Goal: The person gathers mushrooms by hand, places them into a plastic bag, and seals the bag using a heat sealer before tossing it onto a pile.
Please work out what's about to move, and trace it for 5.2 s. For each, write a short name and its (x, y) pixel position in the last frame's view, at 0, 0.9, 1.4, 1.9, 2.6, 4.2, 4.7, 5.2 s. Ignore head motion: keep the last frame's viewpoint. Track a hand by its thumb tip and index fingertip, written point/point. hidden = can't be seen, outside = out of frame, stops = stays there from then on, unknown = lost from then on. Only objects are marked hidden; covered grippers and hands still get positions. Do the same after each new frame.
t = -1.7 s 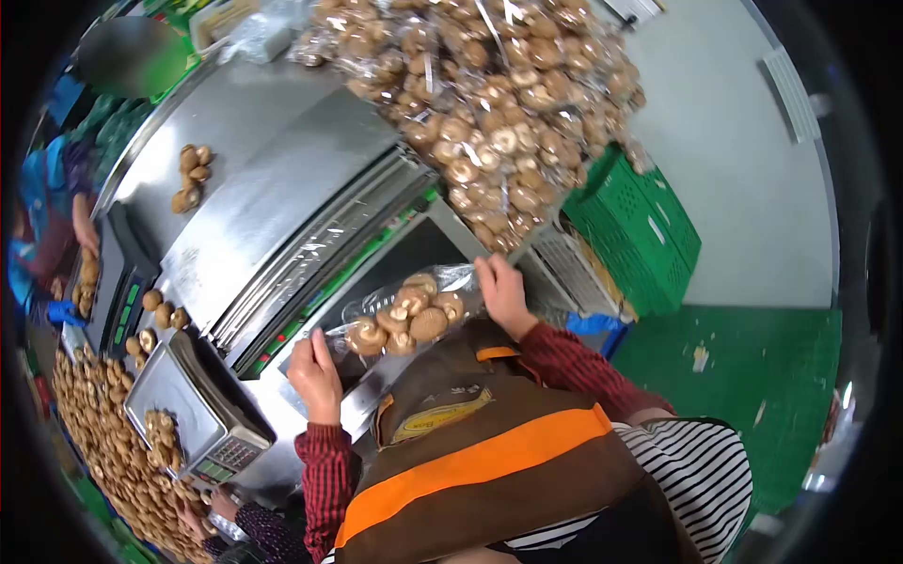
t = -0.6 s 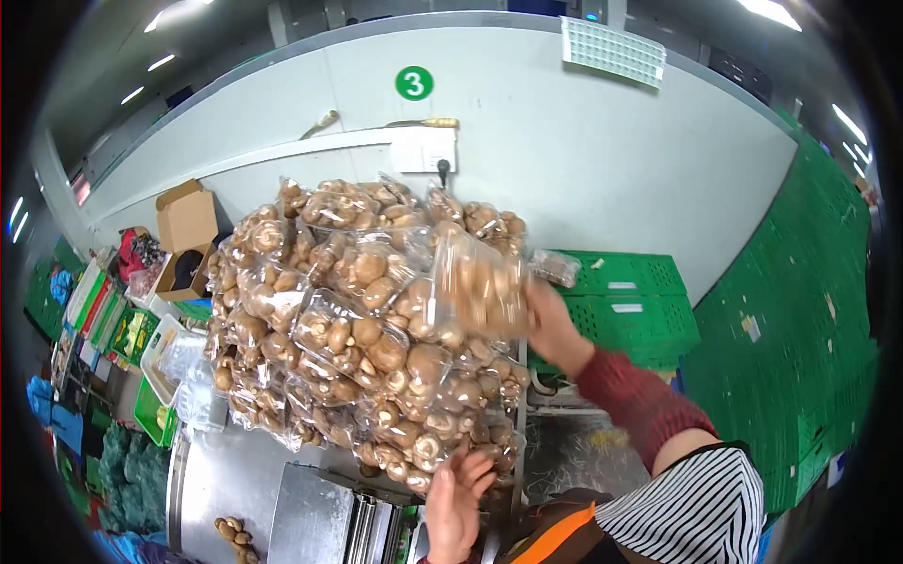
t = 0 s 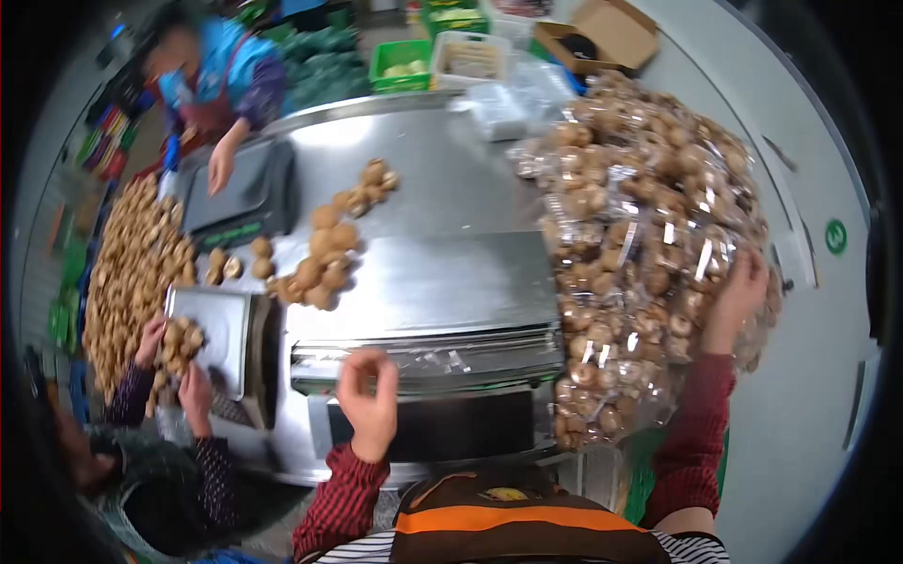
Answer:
clear pack of mushrooms: (322, 262) (340, 255) (404, 292) (404, 292) (403, 298) (492, 516) (710, 414) hidden
left hand: (394, 365)/(378, 355) (353, 286)/(300, 249) (367, 329)/(343, 265) (332, 366)/(329, 386) (380, 333)/(364, 264) (470, 440)/(484, 462) (668, 409)/(671, 431) (395, 369)/(403, 370)
right hand: (735, 264)/(732, 256) (337, 219)/(343, 213) (469, 264)/(480, 256) (497, 352)/(503, 370) (456, 241)/(455, 264) (485, 508)/(485, 498) (722, 441)/(719, 416) (769, 325)/(772, 323)

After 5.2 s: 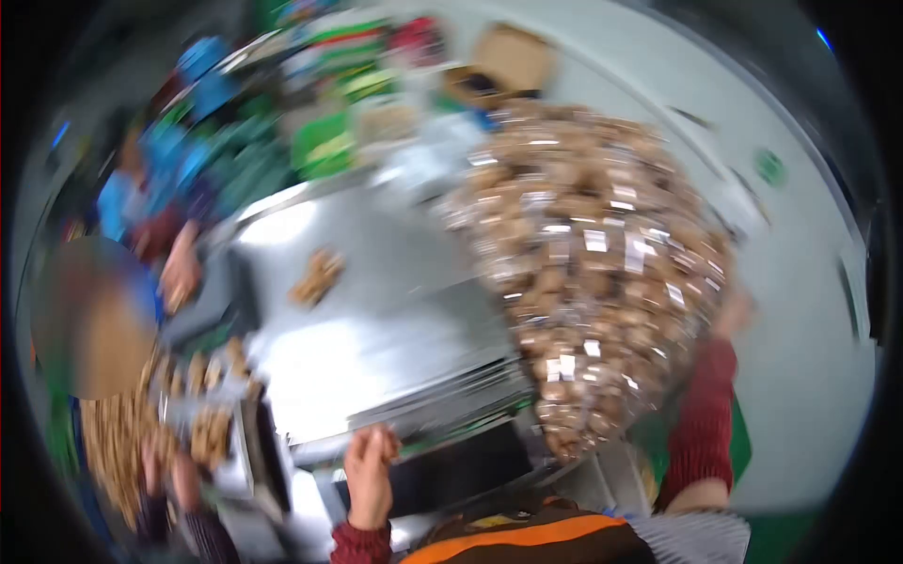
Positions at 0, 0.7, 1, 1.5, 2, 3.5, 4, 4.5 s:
clear pack of mushrooms: (212, 434) (210, 439) (210, 436) (356, 357) (368, 365) (381, 423) (443, 498) (484, 560)
left hand: (375, 435)/(384, 435) (201, 453)/(191, 457) (216, 453)/(192, 448) (345, 373)/(315, 345) (323, 440)/(309, 447) (317, 422)/(329, 442) (367, 480)/(365, 496) (450, 520)/(468, 524)
right hand: (725, 280)/(727, 276) (210, 413)/(221, 397) (209, 418)/(219, 396) (387, 343)/(403, 333) (451, 398)/(474, 398) (450, 387)/(450, 397) (519, 479)/(519, 488) (481, 534)/(466, 536)

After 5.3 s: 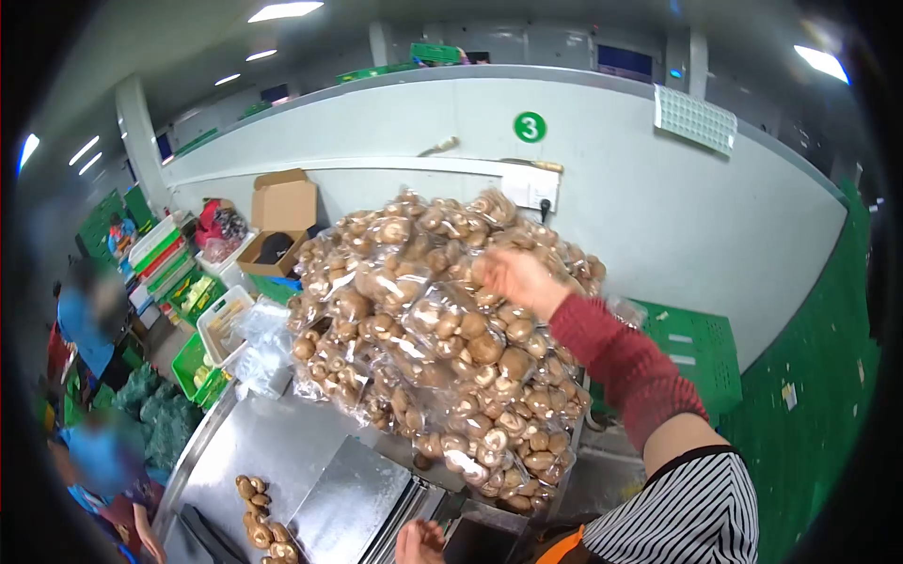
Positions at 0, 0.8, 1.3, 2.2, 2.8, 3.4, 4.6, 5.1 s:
clear pack of mushrooms: (269, 537) (269, 537) (269, 537) (269, 537) (269, 537) (334, 548) outside outside
right hand: (491, 245)/(480, 253) outside (230, 561)/(228, 545) (399, 534)/(416, 520) (296, 457)/(293, 469) (316, 518)/(347, 514) (537, 533)/(544, 530) outside

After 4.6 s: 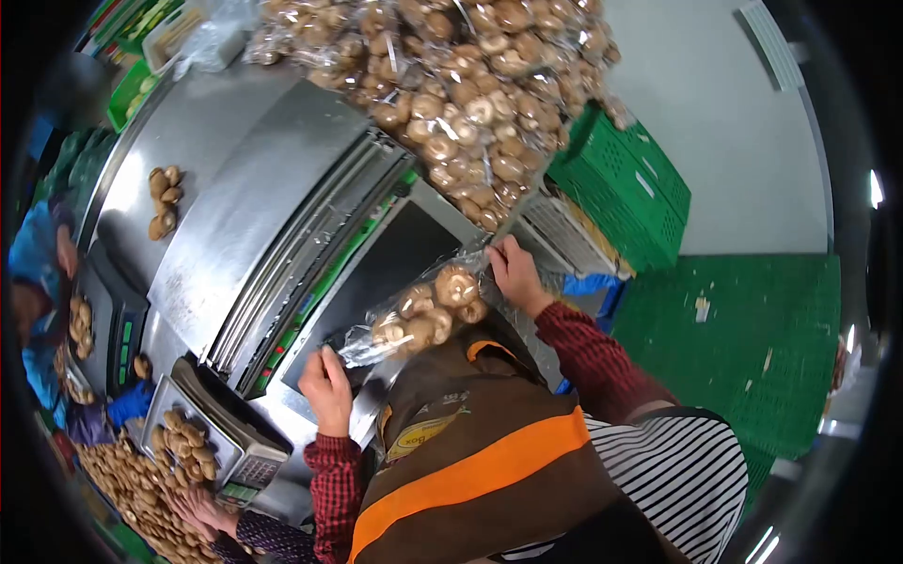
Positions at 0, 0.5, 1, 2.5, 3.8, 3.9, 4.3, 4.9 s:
clear pack of mushrooms: (426, 310) (420, 336) (411, 384) hidden hidden hidden hidden hidden
clear pack of mushrooms: (183, 447) (183, 447) hidden (192, 446) (232, 224) (232, 224) (232, 224) (245, 241)
left hand: (328, 349)/(332, 363) (400, 322)/(397, 310) (394, 340)/(452, 347) (210, 452)/(188, 483) (229, 346)/(228, 368) (241, 328)/(243, 345) (88, 328)/(102, 292) (241, 295)/(187, 259)
right hand: (489, 250)/(497, 250) (484, 342)/(462, 327) (545, 365)/(500, 339) (169, 436)/(164, 405) (334, 189)/(360, 181) (321, 212)/(345, 205) (235, 47)/(216, 73) (236, 168)/(269, 180)

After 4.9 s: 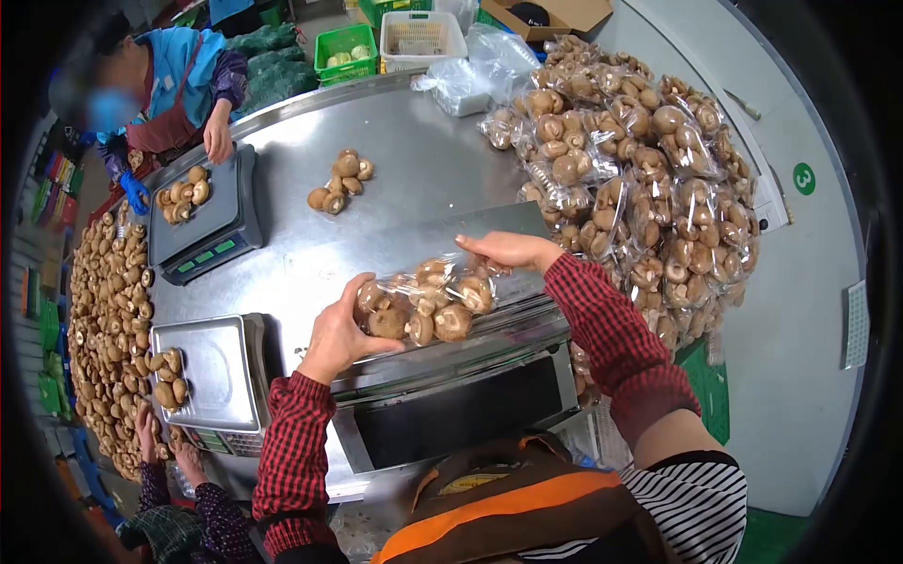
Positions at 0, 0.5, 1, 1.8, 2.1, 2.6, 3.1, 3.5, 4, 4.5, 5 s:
clear pack of mushrooms: (423, 303) (423, 299) (468, 421) (471, 526) (465, 525) (608, 383) hidden hidden hidden hidden hidden
clear pack of mushrooms: (183, 195) (183, 195) (183, 195) (183, 195) (183, 195) (183, 195) (183, 195) (349, 255) (391, 278) (400, 286) (397, 286)
left hand: (401, 348)/(368, 278) (351, 314)/(355, 323) (400, 412)/(397, 430) (448, 465)/(470, 471) (501, 516)/(525, 500) (566, 404)/(570, 404) (470, 374)/(463, 370) (358, 288)/(293, 271) (346, 273)/(342, 253) (442, 299)/(439, 256) (345, 371)/(322, 378)
right hand: (459, 244)/(472, 270) (493, 255)/(486, 269) (544, 398)/(536, 406) (513, 512)/(494, 508) (483, 495)/(470, 474) (673, 379)/(659, 359) (513, 235)/(503, 237) (325, 217)/(332, 203) (467, 258)/(466, 257) (499, 285)/(493, 281) (499, 333)/(522, 332)

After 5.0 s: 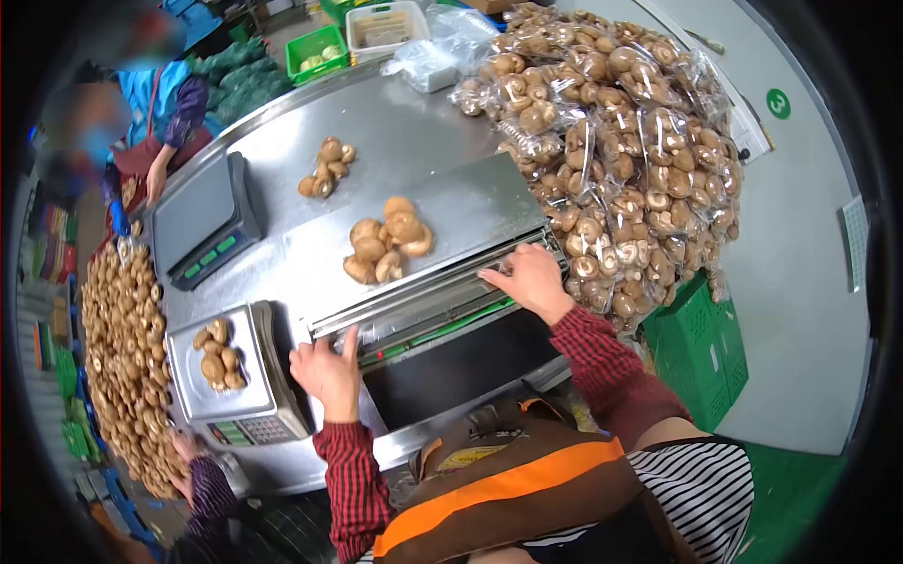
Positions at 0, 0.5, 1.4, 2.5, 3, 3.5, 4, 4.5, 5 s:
clear pack of mushrooms: (387, 243) (387, 243) (390, 250) (495, 379) (525, 443) (701, 156) hidden hidden hidden
left hand: (346, 330)/(327, 341) (241, 299)/(262, 313) (354, 295)/(343, 280) (448, 353)/(436, 364) (557, 423)/(568, 421) (555, 280)/(580, 287) (234, 392)/(237, 390) (241, 385)/(229, 400) (237, 379)/(195, 370)
right hand: (488, 274)/(511, 272) (507, 152)/(507, 171) (439, 226)/(453, 223) (559, 359)/(549, 367) (545, 418)/(525, 397) (736, 185)/(726, 172) (616, 122)/(619, 112) (191, 328)/(196, 321) (210, 319)/(227, 301)

